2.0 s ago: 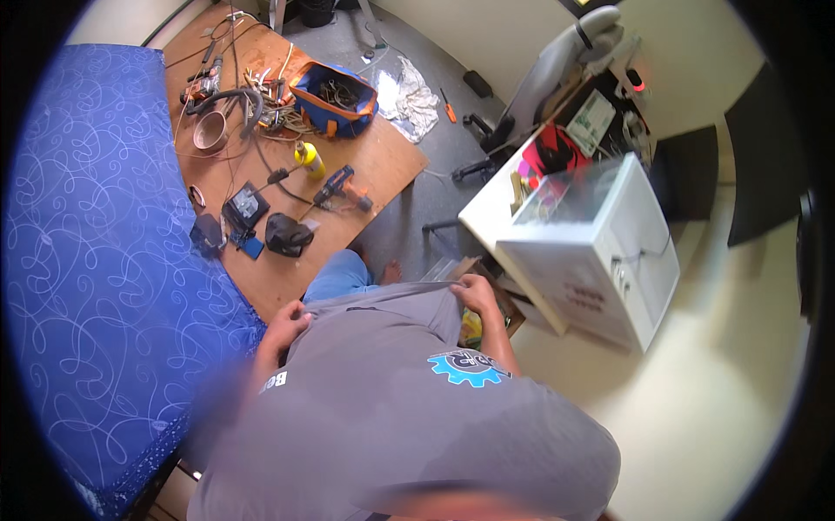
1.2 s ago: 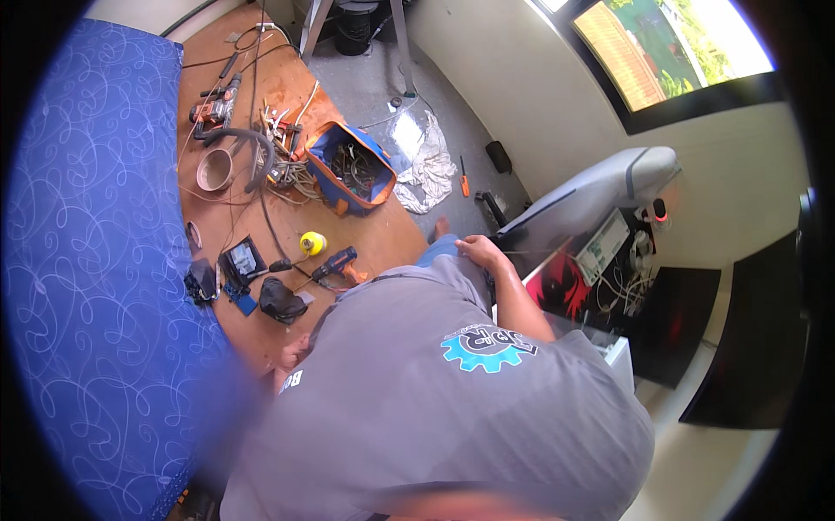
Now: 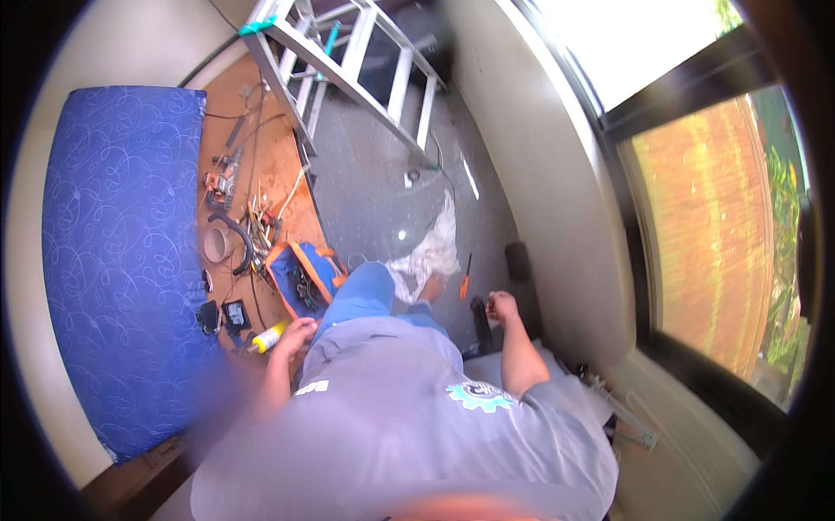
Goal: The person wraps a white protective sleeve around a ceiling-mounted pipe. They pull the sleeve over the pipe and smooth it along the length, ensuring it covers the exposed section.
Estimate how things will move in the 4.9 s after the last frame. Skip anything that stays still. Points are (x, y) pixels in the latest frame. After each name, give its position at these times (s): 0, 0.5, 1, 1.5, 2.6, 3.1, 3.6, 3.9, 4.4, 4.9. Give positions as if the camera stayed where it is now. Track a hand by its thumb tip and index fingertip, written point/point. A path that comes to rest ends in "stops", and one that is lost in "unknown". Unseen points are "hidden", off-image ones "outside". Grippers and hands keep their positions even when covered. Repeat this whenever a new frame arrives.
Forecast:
left hand: (315, 328)/(315, 327) (353, 212)/(354, 211) (251, 9)/(245, 9) (259, 18)/(270, 44) (315, 16)/(316, 23) (301, 28)/(303, 37) (152, 38)/(158, 40) outside unknown
right hand: (489, 295)/(488, 298) (506, 265)/(507, 264) (522, 139)/(522, 147) outside (301, 24)/(305, 23) (306, 17)/(301, 11) (299, 19)/(301, 15) (300, 25)/(297, 18) outside unknown

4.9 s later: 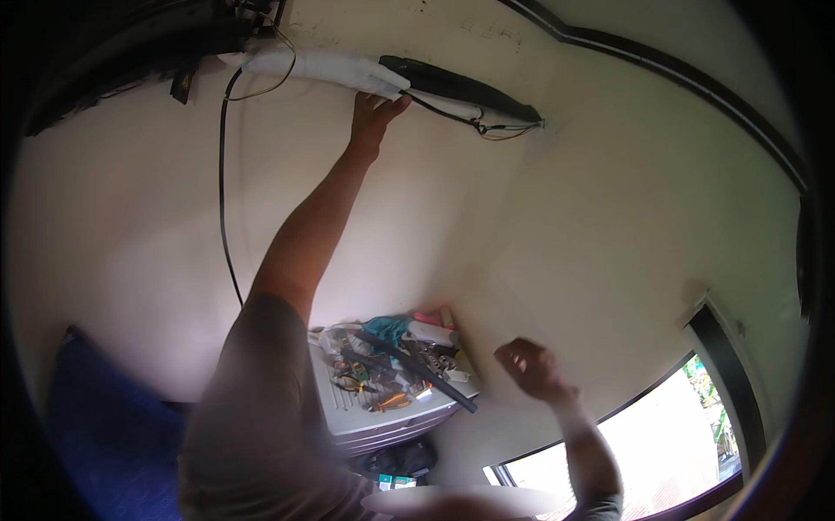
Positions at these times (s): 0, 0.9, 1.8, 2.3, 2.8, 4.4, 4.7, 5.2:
white wrapping tape roll: (385, 83) (384, 75) (383, 80) (362, 96) (377, 36) (379, 96) (401, 69) (379, 50)
left hand: (406, 99)/(382, 83) (415, 76)/(408, 68) (416, 66)/(413, 68) (423, 67)/(416, 62) (421, 65)/(407, 59) (431, 68)/(422, 64) (430, 66)/(424, 68) (428, 91)/(410, 64)
right hand: (504, 358)/(503, 357) (390, 82)/(401, 71) (409, 92)/(418, 87) (382, 136)/(382, 125) (398, 37)/(402, 29) (408, 123)/(404, 110) (427, 87)/(422, 75) (399, 54)/(391, 47)

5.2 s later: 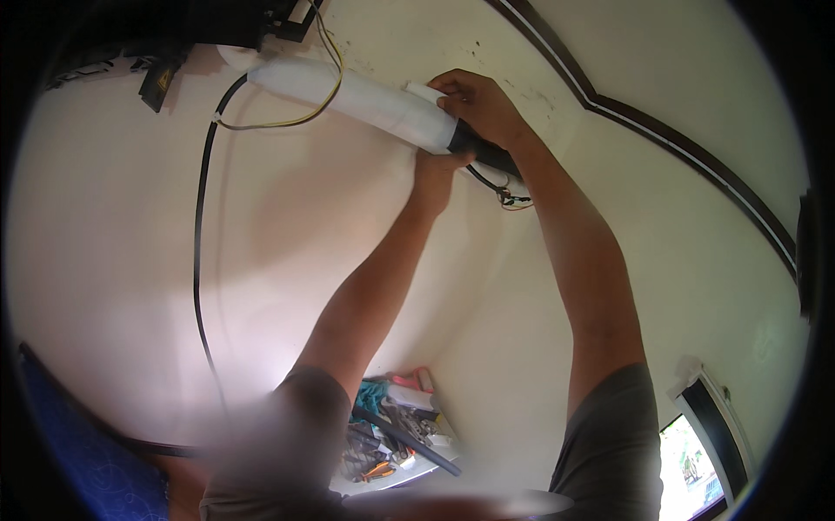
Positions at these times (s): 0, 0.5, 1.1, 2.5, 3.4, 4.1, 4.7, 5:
white wrapping tape roll: (425, 94) (446, 103) (446, 150) (455, 106) (467, 166) (450, 107) (416, 147) (442, 161)
left hand: (462, 153)/(444, 114) (412, 141)/(405, 117) (459, 170)/(437, 145) (429, 144)/(416, 117) (491, 150)/(479, 133) (468, 163)/(456, 121) (433, 151)/(427, 135) (442, 160)/(442, 171)
right hand: (441, 101)/(430, 90) (452, 106)/(453, 99) (449, 162)/(461, 151) (467, 113)/(465, 107) (472, 195)/(472, 186) (464, 116)/(459, 111) (474, 143)/(475, 124) (445, 181)/(454, 161)

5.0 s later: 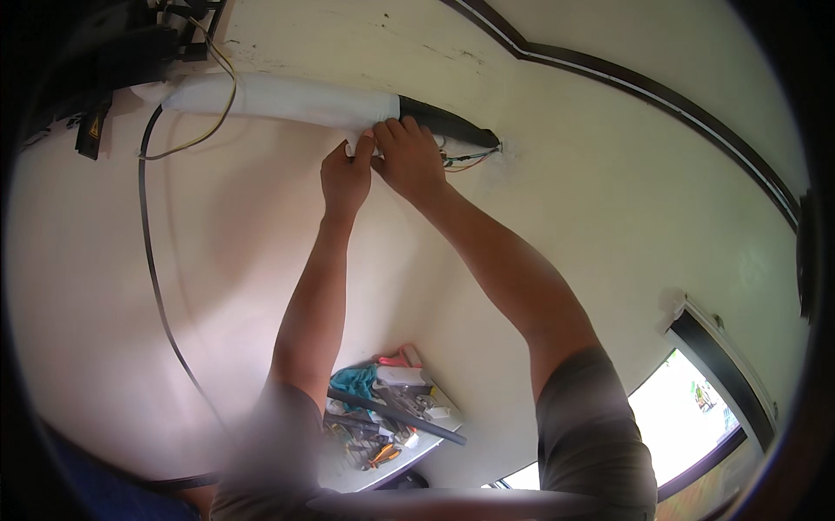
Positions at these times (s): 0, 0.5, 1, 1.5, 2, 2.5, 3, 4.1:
white wrapping tape roll: (369, 138) (385, 143) (379, 151) (381, 145) (381, 150) (375, 155) (374, 146) (378, 145)
black cable with spliced colored wires: (450, 160) (462, 158) (447, 154) (447, 146) (448, 154) (447, 152) (447, 139) (455, 153)
left hand: (368, 137)/(373, 148) (434, 156)/(414, 139) (446, 166)/(442, 160) (461, 147)/(447, 148) (467, 152)/(448, 162) (472, 156)/(452, 146) (446, 151)/(448, 143) (450, 138)/(443, 135)
right hand: (376, 156)/(381, 135) (393, 161)/(391, 144) (389, 164)/(387, 152) (392, 170)/(386, 157) (395, 170)/(390, 157) (392, 176)/(386, 161) (385, 167)/(380, 154) (390, 162)/(380, 149)

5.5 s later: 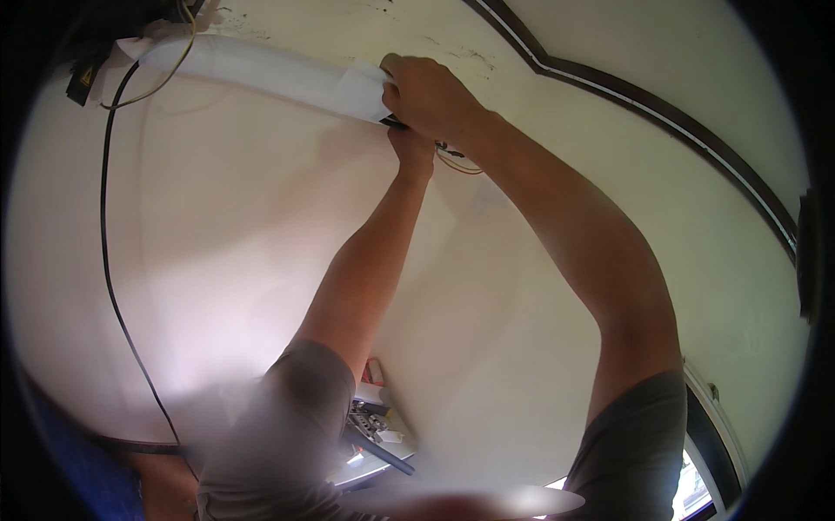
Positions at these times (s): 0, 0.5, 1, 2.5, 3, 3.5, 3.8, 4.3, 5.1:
white wrapping tape roll: (369, 78) (363, 67) (381, 79) (370, 70) (384, 84) (366, 123) (392, 118) (399, 117) (377, 82)
left hand: (427, 106)/(422, 106) (365, 132)/(339, 86) (346, 111)/(341, 92) (418, 124)/(400, 95) (353, 115)/(351, 96) (363, 143)/(376, 152) (435, 140)/(426, 126) (436, 111)/(425, 100) (369, 126)/(366, 78)
right hand: (392, 95)/(388, 84) (378, 79)/(366, 63) (394, 78)/(392, 69) (383, 77)/(380, 66) (396, 78)/(399, 69) (379, 143)/(385, 120) (403, 140)/(400, 121) (411, 138)/(403, 119) (397, 83)/(393, 84)

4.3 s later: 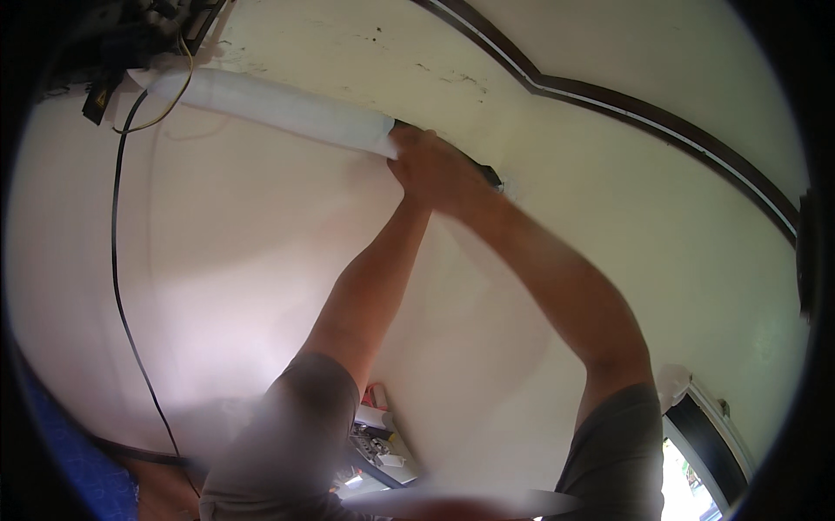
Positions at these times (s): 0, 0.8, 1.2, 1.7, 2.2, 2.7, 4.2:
white wrapping tape roll: (389, 143) (371, 110) (355, 142) (368, 148) (364, 147) (360, 149) (354, 144)
left hand: (430, 136)/(419, 126) (363, 153)/(360, 106) (371, 154)/(361, 127) (392, 155)/(363, 119) (390, 156)/(359, 120) (387, 153)/(350, 115) (381, 153)/(351, 116)
right hand: (401, 163)/(393, 146) (391, 110)/(388, 112) (454, 152)/(462, 166) (427, 168)/(425, 162) (415, 171)/(425, 163) (434, 173)/(433, 167) (457, 184)/(454, 179)

